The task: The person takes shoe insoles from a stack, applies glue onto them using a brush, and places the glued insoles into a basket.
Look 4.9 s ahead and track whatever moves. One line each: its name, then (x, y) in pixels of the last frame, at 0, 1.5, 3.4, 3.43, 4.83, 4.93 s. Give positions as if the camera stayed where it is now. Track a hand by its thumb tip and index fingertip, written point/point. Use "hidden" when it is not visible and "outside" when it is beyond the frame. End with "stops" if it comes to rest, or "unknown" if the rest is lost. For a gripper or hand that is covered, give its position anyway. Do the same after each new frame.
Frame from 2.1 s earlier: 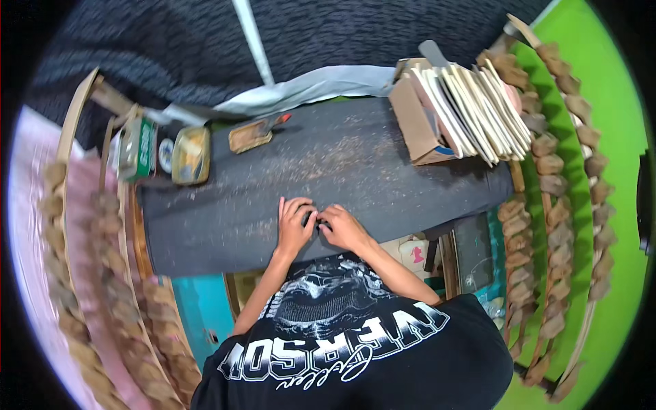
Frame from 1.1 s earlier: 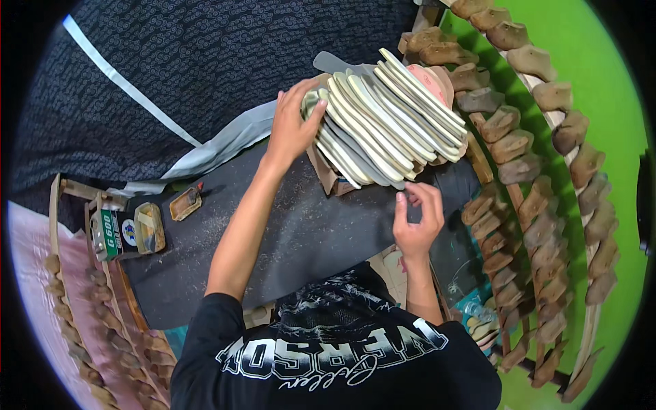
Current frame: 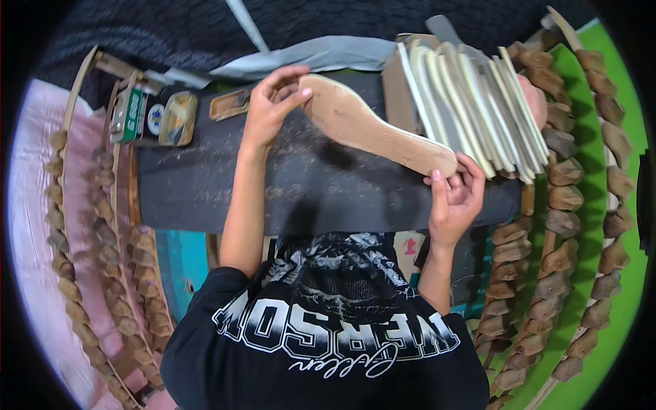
tan and cream shoe insole: (373, 133) (263, 184) stops
glue brush with red-tipped handle: hidden (243, 95) (316, 154) (314, 156) (327, 160) (328, 160)
left hand: (309, 91)/(307, 70) (232, 130)/(221, 113) (248, 205)/(233, 176) stops
right hand: (440, 171)/(461, 154) (241, 93)/(245, 91) (305, 153)/(315, 151) (306, 154)/(316, 152) (317, 159)/(327, 154) (317, 158)/(326, 153)

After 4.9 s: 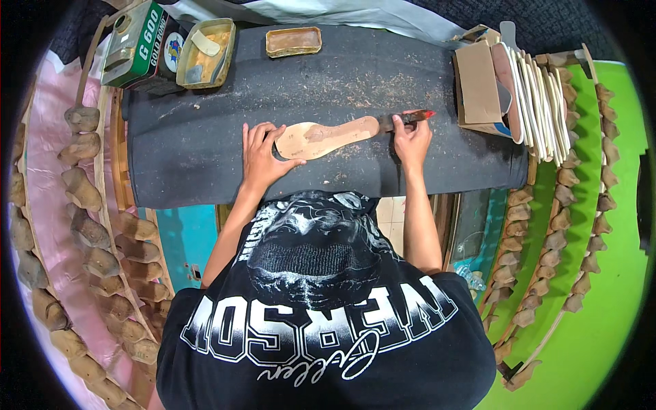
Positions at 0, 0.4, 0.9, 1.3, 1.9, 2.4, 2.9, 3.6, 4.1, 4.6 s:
tan and cream shoe insole: (328, 137) (329, 136) (331, 131) (332, 130) (333, 129) (337, 126) (345, 125) stops
glue brush with red-tipped handle: (405, 120) (396, 106) (385, 123) (393, 122) (385, 124) (351, 134) (365, 135) (337, 138) (323, 141) (329, 149)
left hand: (303, 163)/(284, 128) (304, 162)/(285, 128) (307, 159)/(286, 125) (309, 156)/(288, 122) (308, 156)/(290, 121) (306, 154)/(295, 119) (314, 149)/(303, 113) stops
right hand: (394, 115)/(403, 112) (391, 104)/(400, 102) (385, 122)/(390, 117) (378, 121)/(384, 123) (369, 126)/(376, 129) (349, 134)/(358, 131) (366, 135)/(371, 129) (342, 139)/(346, 135) (322, 141)/(327, 136) (332, 147)/(336, 144)

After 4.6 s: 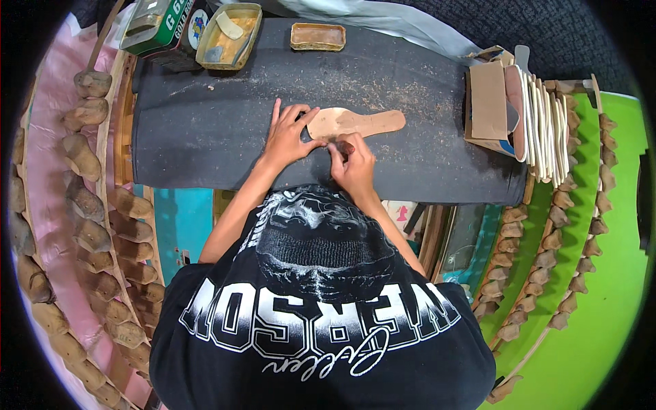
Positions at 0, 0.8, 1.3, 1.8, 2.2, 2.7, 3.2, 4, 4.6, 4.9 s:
tan and cream shoe insole: (356, 124) (360, 126) (360, 125) (342, 125) (371, 123) stops
glue brush with red-tipped handle: (339, 147) (370, 39) (358, 32) (361, 100) (325, 116) (321, 117) (323, 124) (334, 104) (325, 101) (317, 98)
left hand: (323, 144)/(319, 109) (325, 146)/(321, 109) (326, 146)/(322, 109) (326, 145)/(319, 103) (325, 143)/(313, 94) (323, 141)/(312, 92) (325, 141)/(310, 89) (325, 139)/(309, 88) (328, 139)/(307, 84) (327, 139)/(302, 80)
right hand: (343, 145)/(347, 142) (354, 40)/(362, 38) (343, 38)/(352, 34) (351, 100)/(360, 97) (325, 109)/(331, 104) (327, 119)/(320, 113) (328, 120)/(328, 114) (322, 108)/(331, 104) (316, 105)/(325, 96) (309, 108)/(319, 99)

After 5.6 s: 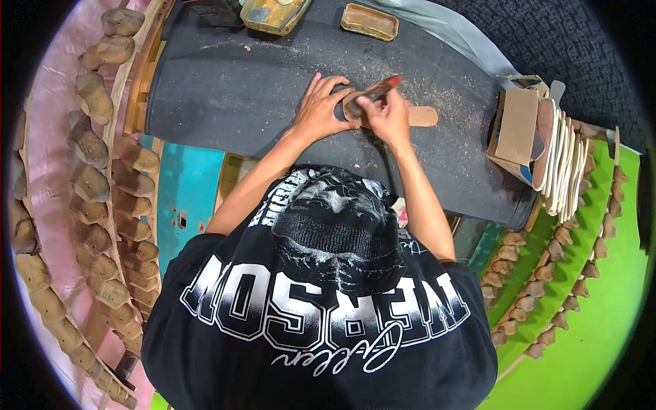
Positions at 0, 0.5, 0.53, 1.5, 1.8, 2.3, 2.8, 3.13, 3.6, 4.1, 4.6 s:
tan and cream shoe insole: (412, 116) (372, 110) (365, 108) (378, 102) (381, 103) (379, 104) (376, 102) (377, 100) (378, 98) (374, 112) (380, 113)
glue brush with red-tipped handle: (373, 94) (394, 97) (380, 102) (430, 68) (397, 15) (410, 80) (415, 106) (381, 116) (361, 125) (386, 122) (365, 145)
left hand: (353, 126)/(350, 83) (353, 124)/(351, 91) (353, 123)/(351, 91) (349, 131)/(335, 93) (343, 133)/(342, 89) (340, 131)/(345, 97) (338, 130)/(343, 97) unknown
right hand: (362, 94)/(373, 89) (380, 99)/(388, 94) (371, 103)/(379, 97) (414, 62)/(422, 61) (387, 15)/(396, 11) (399, 76)/(405, 71) (397, 105)/(403, 105) (369, 114)/(375, 112) (368, 123)/(365, 112) (393, 124)/(392, 115) (364, 146)/(369, 141)

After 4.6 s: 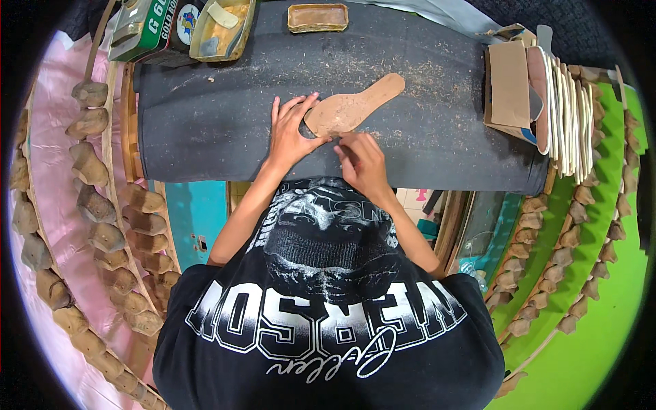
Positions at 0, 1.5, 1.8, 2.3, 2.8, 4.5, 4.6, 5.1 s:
glue brush with red-tipped handle: (345, 145) (308, 133) (424, 73) (364, 104) (329, 145) (355, 10) stops
left hand: (330, 139)/(317, 93) (326, 131)/(313, 90) (330, 140)/(312, 89) (330, 137)/(311, 90) (328, 137)/(311, 90) (325, 67)/(300, 23) (326, 67)/(302, 23) (319, 128)/(308, 114)
right hand: (345, 146)/(348, 140) (308, 136)/(310, 127) (408, 74)/(413, 70) (352, 115)/(359, 108) (345, 142)/(336, 129) (347, 9)/(356, 9) (353, 10)/(364, 8) (405, 75)/(407, 70)

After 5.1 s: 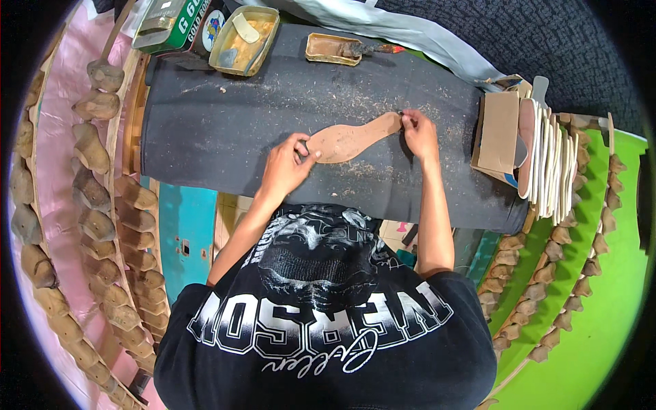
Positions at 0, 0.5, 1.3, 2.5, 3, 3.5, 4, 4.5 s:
tan and cream shoe insole: (357, 138) (355, 139) (305, 261) (264, 289) (260, 267) (263, 263) (259, 261) (253, 273)
left hand: (318, 156)/(309, 140) (317, 159)/(299, 138) (293, 287)/(281, 285) (252, 289)/(244, 283) (244, 267)/(238, 260) (246, 263)/(243, 255) (243, 266)/(240, 258) (257, 287)/(254, 285)
right hand: (404, 114)/(406, 109) (404, 122)/(402, 115) (330, 217)/(324, 208) (296, 287)/(293, 282) (286, 271)/(288, 268) (286, 264)/(288, 263) (282, 265)/(285, 263) (281, 269)/(278, 265)

